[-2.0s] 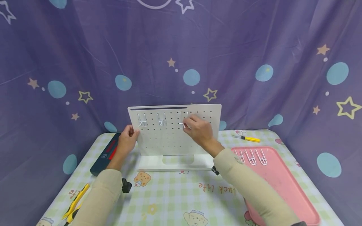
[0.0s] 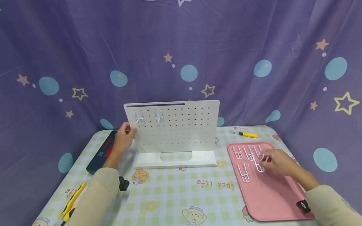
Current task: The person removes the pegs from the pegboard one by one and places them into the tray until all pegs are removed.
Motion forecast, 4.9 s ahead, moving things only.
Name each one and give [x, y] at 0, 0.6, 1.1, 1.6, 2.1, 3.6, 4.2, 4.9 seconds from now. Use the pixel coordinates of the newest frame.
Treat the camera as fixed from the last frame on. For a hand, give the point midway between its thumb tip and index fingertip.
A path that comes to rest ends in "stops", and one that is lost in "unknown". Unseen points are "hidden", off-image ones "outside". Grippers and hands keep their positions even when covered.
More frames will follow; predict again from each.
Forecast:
white metal peg hook: [259, 164] [256, 173] stops
right hand: [256, 163] [253, 171] [251, 173] [258, 160] [245, 143] [166, 121] [156, 119] [155, 119]

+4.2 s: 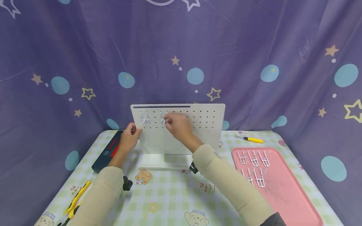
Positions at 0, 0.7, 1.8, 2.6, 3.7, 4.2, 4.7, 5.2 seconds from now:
white metal peg hook: [164, 119] [164, 119] [173, 124] [209, 141] [262, 154] [273, 164] [273, 175] [273, 177]
right hand: [161, 120] [160, 120] [170, 125] [205, 142] [258, 153] [268, 164] [269, 174] [268, 176]

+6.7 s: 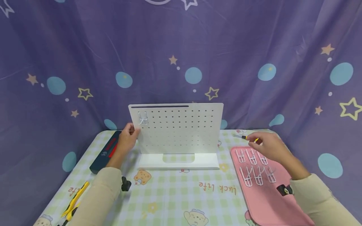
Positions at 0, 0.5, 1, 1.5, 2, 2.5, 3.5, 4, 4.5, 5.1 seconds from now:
white metal peg hook: [143, 119] [143, 119] [143, 119] [143, 119] [142, 119] [143, 120] [142, 119] [142, 119] [154, 125] [182, 131]
right hand: [244, 142] [212, 135] [181, 124] [150, 125] [140, 120] [139, 120] [138, 119] [137, 120] [149, 127] [178, 133]

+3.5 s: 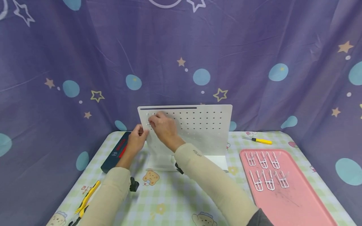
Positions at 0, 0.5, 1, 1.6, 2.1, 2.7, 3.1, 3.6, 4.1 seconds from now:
white metal peg hook: [151, 120] [151, 120] [162, 126] [190, 132] [216, 136] [250, 145] [276, 151] [293, 167] [294, 178]
right hand: [146, 121] [146, 121] [158, 128] [186, 134] [212, 137] [245, 145] [272, 152] [287, 166] [289, 177]

